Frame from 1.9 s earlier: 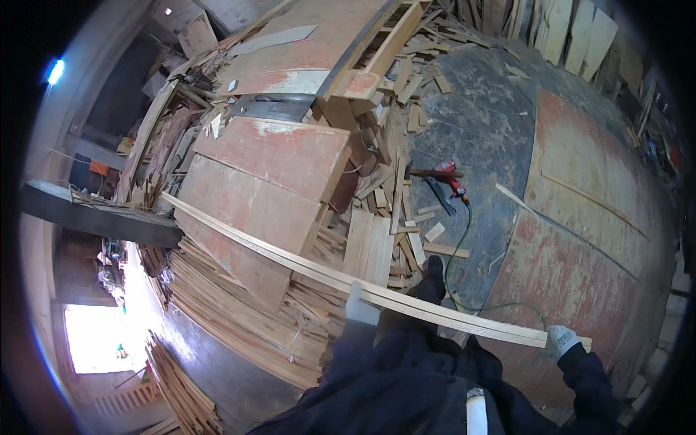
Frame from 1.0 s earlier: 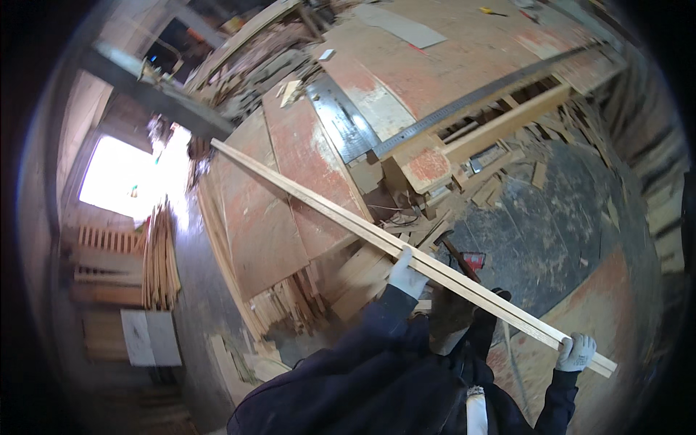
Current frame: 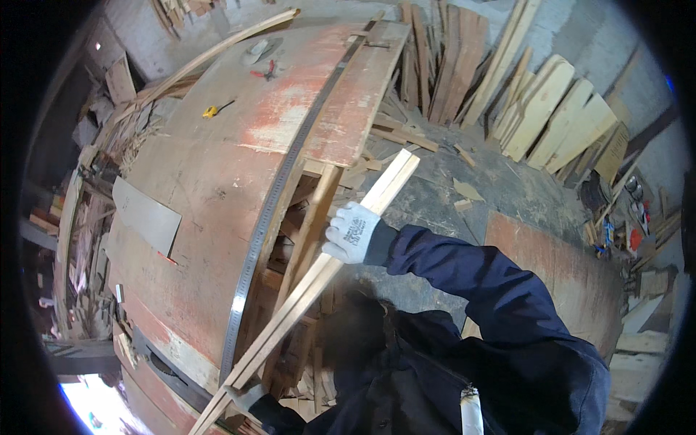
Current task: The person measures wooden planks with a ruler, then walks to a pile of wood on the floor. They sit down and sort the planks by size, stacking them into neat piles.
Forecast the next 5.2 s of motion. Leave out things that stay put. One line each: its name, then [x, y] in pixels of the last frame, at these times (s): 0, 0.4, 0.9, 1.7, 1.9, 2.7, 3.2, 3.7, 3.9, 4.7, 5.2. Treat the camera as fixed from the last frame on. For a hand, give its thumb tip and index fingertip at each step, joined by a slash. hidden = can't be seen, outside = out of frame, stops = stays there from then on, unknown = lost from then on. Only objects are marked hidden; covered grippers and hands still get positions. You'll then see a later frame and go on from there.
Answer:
bundle of long wooden strips: [277, 326] [231, 292] [232, 192] [281, 132] [293, 121] [296, 117] [288, 181] [257, 207] [237, 247] [238, 363] [268, 389]
left hand: [223, 384]/[228, 371] [202, 348]/[206, 336] [222, 240]/[230, 237] [276, 167]/[273, 166] [282, 150]/[281, 155] [287, 149]/[280, 151] [301, 138]/[291, 140] [273, 167]/[264, 167] [257, 206]/[247, 205] [305, 373]/[299, 376] [315, 375]/[310, 374]
right hand: [327, 247]/[339, 238] [285, 181]/[295, 175] [286, 101]/[293, 101] [320, 73]/[325, 74] [325, 71]/[329, 72] [325, 69]/[323, 67] [341, 72]/[336, 71] [322, 89]/[314, 84] [311, 112]/[303, 105] [296, 239]/[276, 225] [359, 277]/[338, 267]

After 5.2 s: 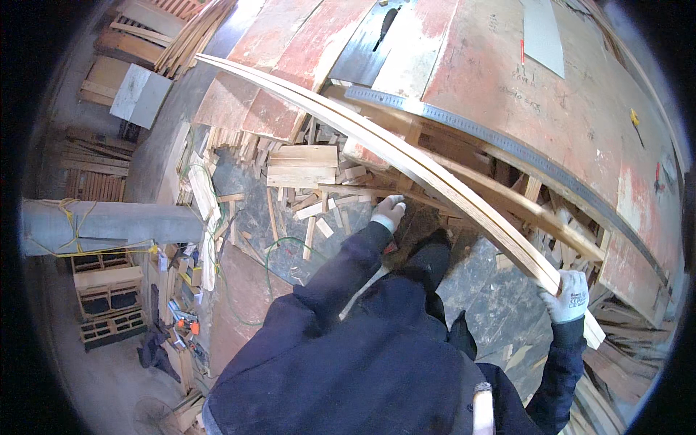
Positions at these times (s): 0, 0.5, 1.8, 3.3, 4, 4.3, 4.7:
bundle of long wooden strips: [402, 156] [376, 153] [283, 56] [286, 44] [290, 35] [290, 31] [281, 53]
left hand: [402, 205]/[400, 198] [360, 165]/[377, 163] [248, 94]/[250, 84] [254, 50]/[261, 37] [258, 41]/[264, 30] [262, 41]/[266, 29] [253, 54]/[261, 44]
right hand: [544, 293]/[560, 275] [523, 308]/[548, 294] [312, 68]/[324, 60] [302, 50]/[311, 41] [309, 38]/[318, 31] [312, 33]/[320, 26] [298, 60]/[307, 53]

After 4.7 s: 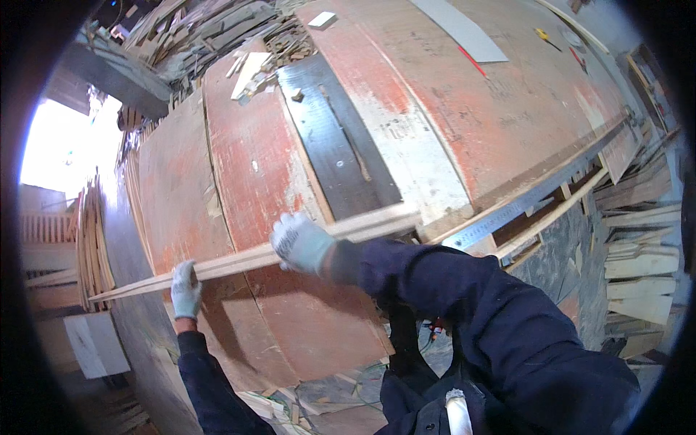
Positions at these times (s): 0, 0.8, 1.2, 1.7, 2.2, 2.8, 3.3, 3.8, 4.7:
bundle of long wooden strips: [239, 262] [536, 291] [620, 246] [619, 164] [602, 115] [604, 120] [594, 129] [586, 139] [514, 161]
left hand: [196, 282]/[192, 262] [577, 285]/[579, 264] [613, 253]/[616, 236] [609, 173]/[610, 158] [598, 122]/[594, 111] [603, 123]/[597, 117] [573, 134]/[566, 134] [575, 137]/[570, 133] [595, 144]/[591, 140]
right hand: [286, 263]/[287, 244] [625, 264]/[630, 248] [643, 226]/[645, 221] [632, 154]/[630, 153] [610, 107]/[608, 107] [610, 112]/[608, 112] [612, 112]/[611, 114] [601, 125]/[601, 123] [577, 129]/[572, 124]

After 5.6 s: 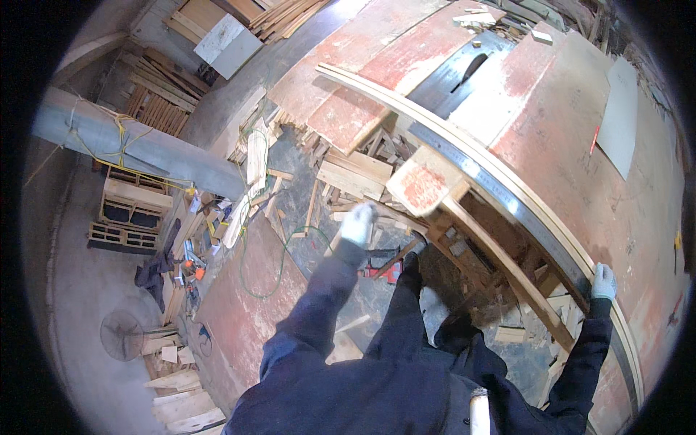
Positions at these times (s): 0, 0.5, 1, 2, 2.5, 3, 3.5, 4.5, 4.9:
bundle of long wooden strips: [511, 183] [457, 173] [443, 145] [506, 183] [535, 152] [553, 115] [575, 165] [591, 207] [575, 233]
sliding saw table with steel ruler: [642, 234] [642, 234] [642, 234] [625, 235] [638, 210] [648, 189] [643, 194] [651, 221] [649, 225]
left hand: [368, 208]/[373, 205] [314, 81]/[314, 81] [313, 71]/[314, 72] [502, 170]/[501, 162] [526, 135]/[523, 131] [548, 103]/[542, 104] [536, 122]/[534, 120] [527, 129]/[522, 128] [509, 148]/[503, 149]
right hand: [601, 266]/[601, 271] [582, 266]/[585, 268] [580, 272]/[582, 272] [569, 252]/[580, 242] [592, 214]/[598, 206] [609, 170]/[613, 168] [597, 196]/[605, 192] [626, 253]/[626, 260] [612, 278]/[613, 283]

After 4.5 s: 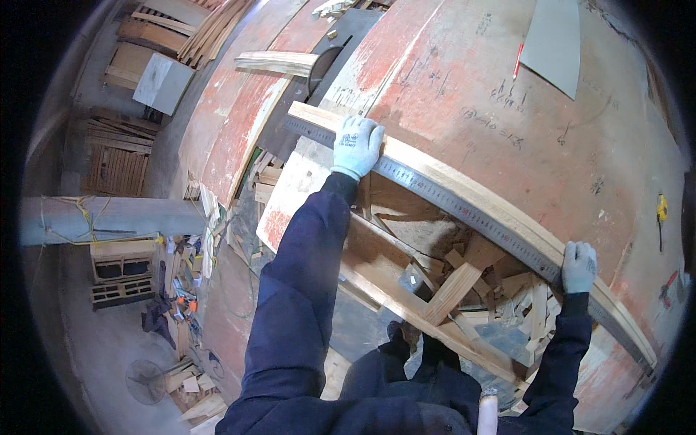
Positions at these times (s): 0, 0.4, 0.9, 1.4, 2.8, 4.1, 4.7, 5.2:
bundle of long wooden strips: [495, 207] [467, 248] [468, 224] [323, 290] outside [331, 420] stops
sliding saw table with steel ruler: [609, 201] [601, 211] [392, 215] stops
left hand: [377, 132]/[375, 132] [357, 165]/[354, 166] [372, 161]/[371, 154] [461, 360]/[473, 339] outside [303, 411]/[308, 408] [263, 361]/[269, 361] [204, 307]/[205, 307]
right hand: [570, 248]/[573, 256] [546, 286]/[549, 291] [561, 258]/[564, 270] [438, 321]/[444, 319] outside [333, 354]/[343, 351] [270, 294]/[279, 296] [215, 230]/[219, 235]

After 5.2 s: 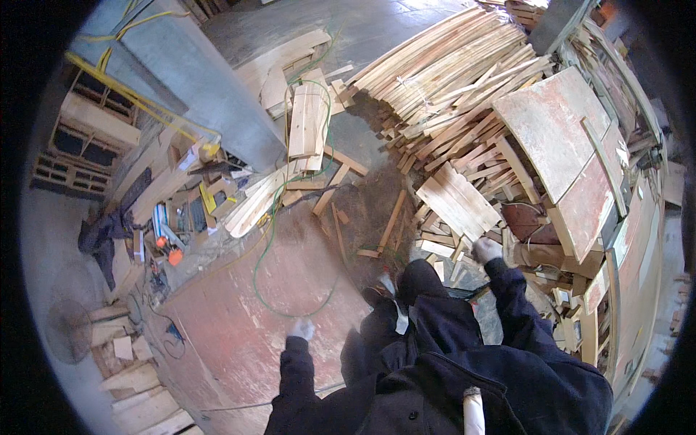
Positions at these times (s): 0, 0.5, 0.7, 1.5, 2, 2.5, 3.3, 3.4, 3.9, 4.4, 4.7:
left hand: [295, 316]/[304, 319] [295, 222]/[299, 231] [299, 178]/[302, 182] [368, 88]/[368, 91] [366, 80]/[361, 81] [364, 85]/[358, 82] [386, 101]/[383, 103] [382, 106]/[378, 108] [379, 112]/[378, 116] [396, 132]/[394, 133] [412, 146]/[411, 149]
right hand: [476, 242]/[472, 250] [512, 114]/[517, 115] [507, 109]/[518, 110] [519, 129]/[532, 135] [535, 152]/[553, 159] [536, 153]/[555, 157] [524, 145]/[541, 141] [520, 140]/[537, 135] [506, 120]/[524, 112] [500, 109]/[517, 99] [500, 105]/[516, 98]

